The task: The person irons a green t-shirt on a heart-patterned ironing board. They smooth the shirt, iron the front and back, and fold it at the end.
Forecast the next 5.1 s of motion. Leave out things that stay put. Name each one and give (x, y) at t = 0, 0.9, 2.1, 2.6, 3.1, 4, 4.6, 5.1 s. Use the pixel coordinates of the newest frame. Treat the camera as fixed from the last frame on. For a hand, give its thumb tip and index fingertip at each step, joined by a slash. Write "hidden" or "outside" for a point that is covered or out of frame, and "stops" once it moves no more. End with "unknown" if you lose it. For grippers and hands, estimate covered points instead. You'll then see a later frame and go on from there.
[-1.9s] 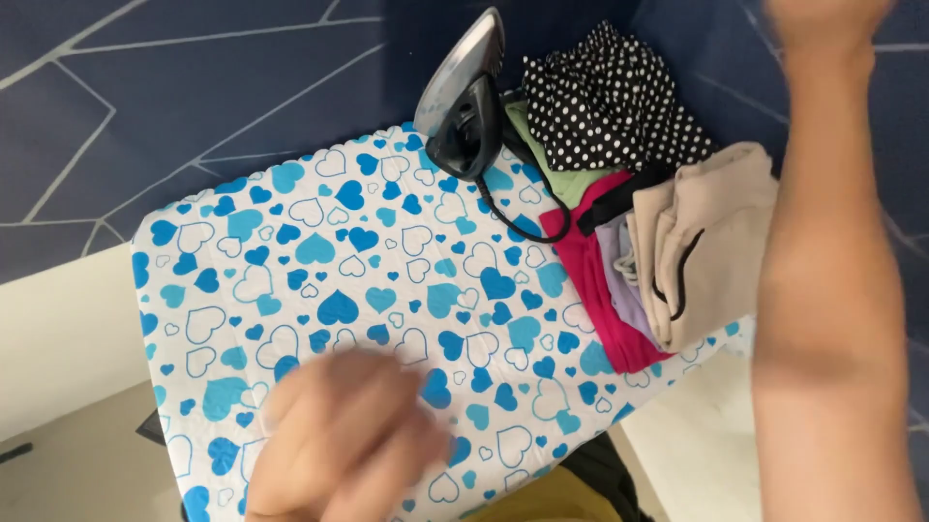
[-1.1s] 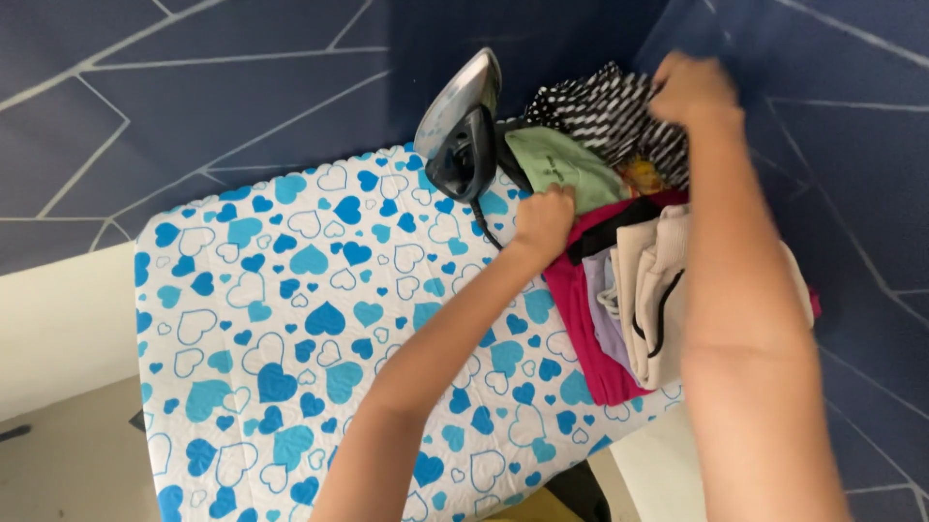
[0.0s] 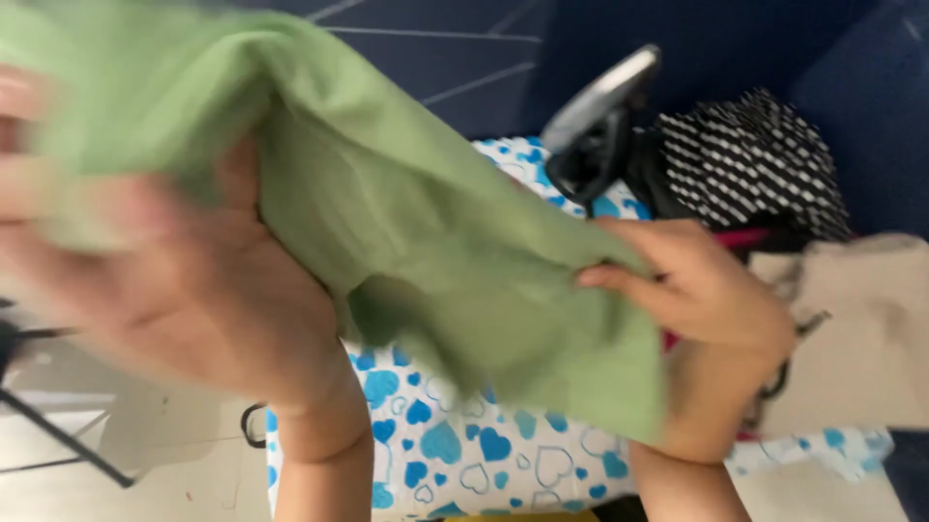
green printed t-shirt: (406, 232) (456, 297) (413, 226) (414, 280) (429, 266) (445, 283) (445, 273) (423, 281)
black and silver iron: (598, 133) (598, 133) (598, 133) (598, 133) (598, 110) (627, 218) (553, 263) (565, 259)
left hand: (112, 178)/(23, 140) (396, 250)/(393, 235) (286, 395)/(298, 365) (436, 339)/(419, 285) (560, 299)/(544, 238) (511, 210)/(515, 207) (567, 132)/(567, 123) (475, 228)/(445, 182)
right hand: (583, 281)/(570, 250) (542, 271)/(555, 259) (653, 333)/(635, 312) (577, 376)/(581, 349) (585, 158)/(635, 136) (666, 185)/(700, 179) (569, 241)/(582, 230) (577, 226)/(595, 219)

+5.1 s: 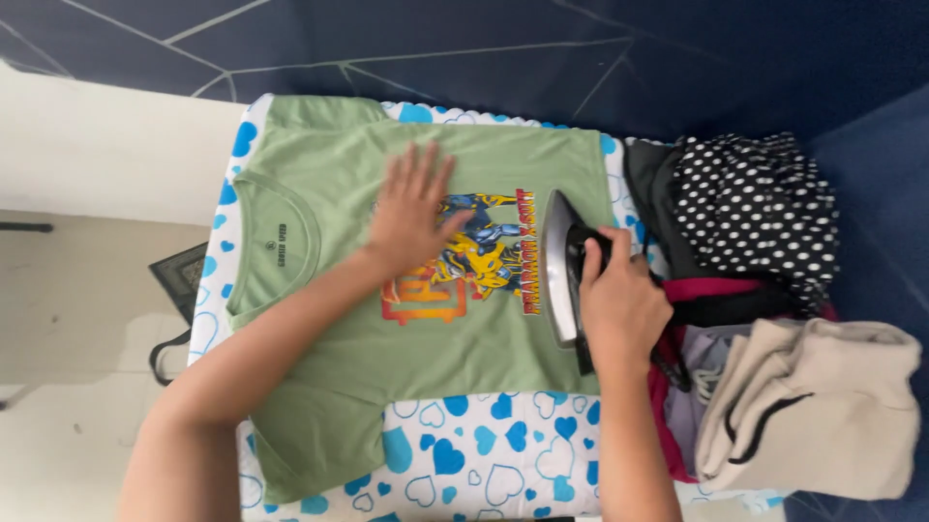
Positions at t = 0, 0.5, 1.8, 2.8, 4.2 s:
black and silver iron: (578, 278) (590, 237) (547, 190) (398, 161) (404, 160)
left hand: (474, 213)/(451, 156) (413, 197)/(385, 123) (532, 470)/(581, 400) (539, 469)/(583, 412) (542, 475)/(580, 408)
right hand: (590, 240)/(607, 235) (615, 196)/(629, 195) (560, 134)/(577, 160) (338, 139)/(403, 132) (356, 129)/(408, 132)

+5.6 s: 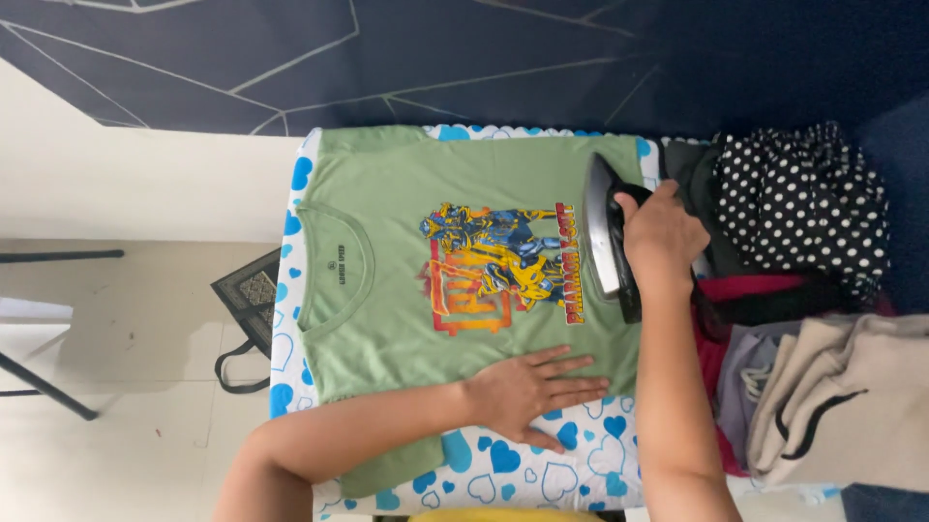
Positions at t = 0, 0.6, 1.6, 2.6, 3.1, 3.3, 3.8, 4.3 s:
black and silver iron: (617, 235) (601, 280) (602, 261) (615, 247) (605, 264) (601, 256) (596, 267) (527, 378)
left hand: (560, 460)/(604, 397) (528, 321)/(525, 278) (394, 239)/(372, 190) (394, 234)/(372, 184) (393, 238)/(372, 189) (375, 232)/(357, 187) (357, 228)/(335, 186) (359, 240)/(335, 199)
right hand: (620, 191)/(666, 192) (609, 242)/(653, 242) (613, 226)/(652, 230) (626, 213)/(665, 219) (612, 230)/(652, 241) (611, 219)/(652, 231) (594, 236)/(630, 243) (497, 375)/(535, 384)

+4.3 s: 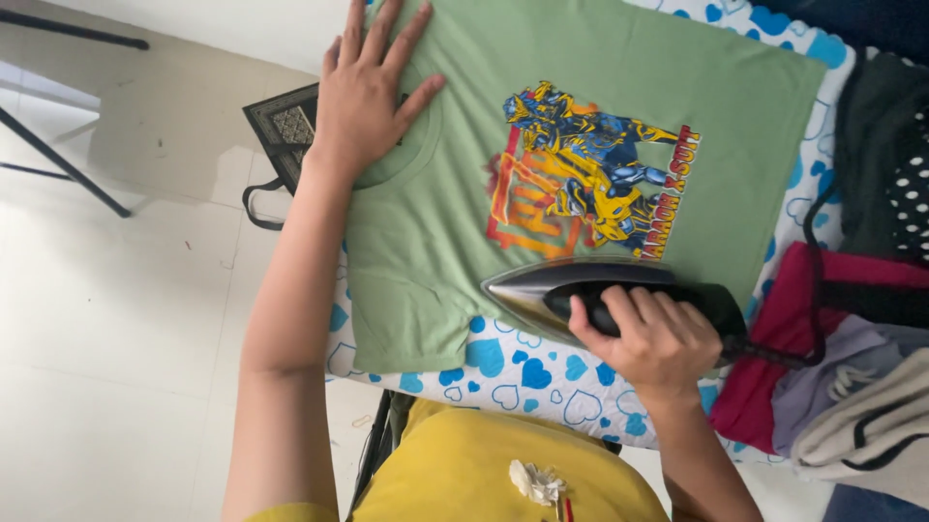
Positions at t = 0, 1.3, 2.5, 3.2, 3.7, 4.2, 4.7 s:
black and silver iron: (610, 304) (636, 330) (512, 252) (500, 278) (524, 301) (578, 310) (628, 305)
left hand: (441, 78)/(422, 9) (658, 197)/(704, 149) (365, 248)/(354, 263) (300, 263)/(293, 239) (318, 257)/(321, 229) (550, 139)/(554, 66) (535, 114)/(536, 37)
right hand: (576, 292)/(616, 312) (619, 312)/(645, 336) (446, 241)/(513, 229) (429, 290)/(487, 261) (457, 308)/(511, 276) (518, 315)/(586, 317) (570, 293)/(634, 315)

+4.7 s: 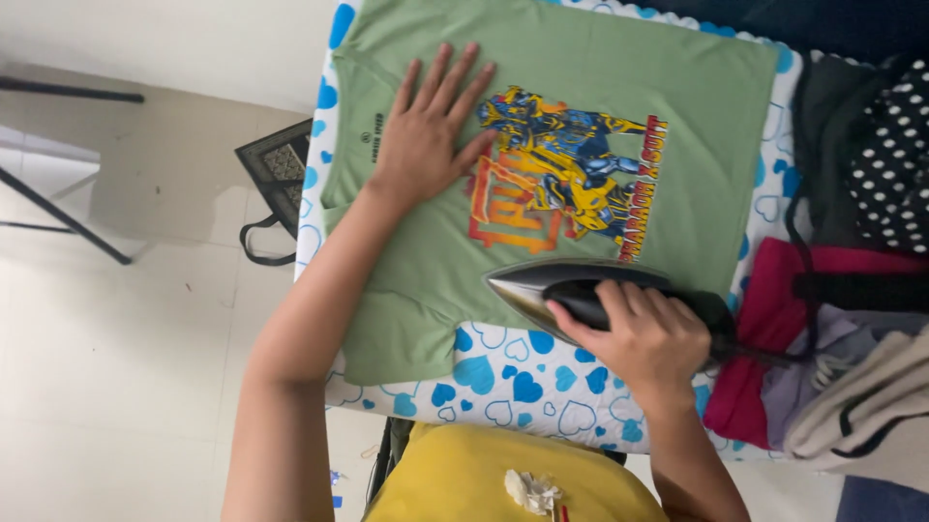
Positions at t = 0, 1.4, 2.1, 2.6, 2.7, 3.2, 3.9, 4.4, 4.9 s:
black and silver iron: (607, 304) (689, 251) (711, 188) (731, 134) (731, 136) (716, 145) (683, 76) (711, 187) (728, 170)
left hand: (501, 132)/(496, 62) (503, 125)/(501, 60) (501, 122)/(500, 57) (502, 123)/(501, 56) (502, 121)/(502, 56) (595, 319)/(633, 261) (587, 363)/(639, 315) (581, 227)/(580, 182) (505, 119)/(486, 44)
right hand: (550, 298)/(613, 314) (722, 235)/(717, 207) (726, 155)/(740, 133) (764, 92)/(780, 76) (763, 93)/(778, 78) (730, 101)/(769, 90) (658, 46)/(715, 20) (722, 142)/(784, 141) (750, 122)/(802, 136)

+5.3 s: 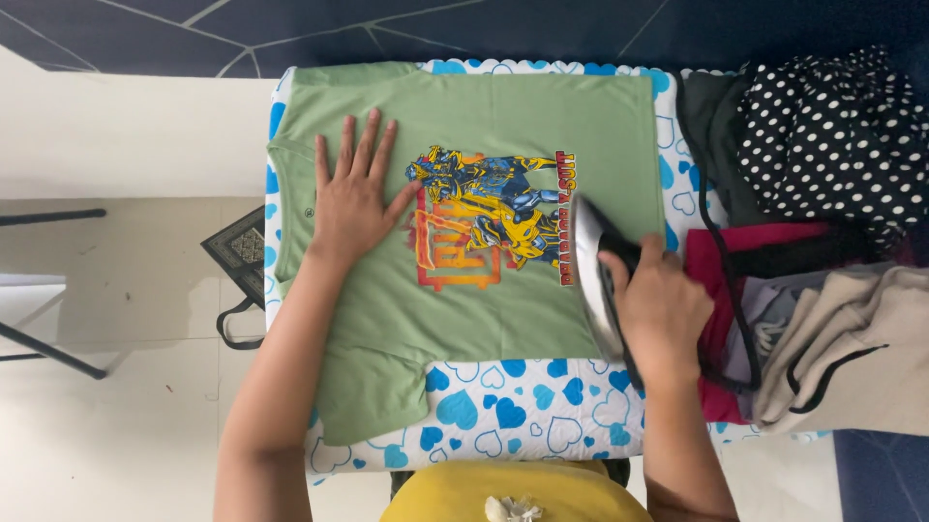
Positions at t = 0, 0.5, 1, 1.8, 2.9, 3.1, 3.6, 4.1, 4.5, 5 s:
black and silver iron: (607, 283) (640, 194) (623, 223) (619, 183) (525, 128) (566, 153) (632, 156) (750, 81) (719, 108) (736, 112)
left hand: (424, 183)/(395, 123) (421, 179)/(394, 121) (420, 177)/(392, 120) (528, 288)/(537, 260) (565, 392)/(607, 347) (567, 394)/(606, 341) (558, 395)/(599, 339) (568, 398)/(608, 342) (563, 391)/(601, 337) (569, 395)/(610, 340)
right hand: (603, 252)/(649, 245) (648, 152)/(694, 153) (623, 181)/(671, 175) (620, 147)/(668, 142) (490, 117)/(529, 82) (546, 124)/(591, 106) (634, 109)/(681, 125) (789, 92)/(803, 92) (744, 133)/(756, 129) (751, 136)/(785, 129)

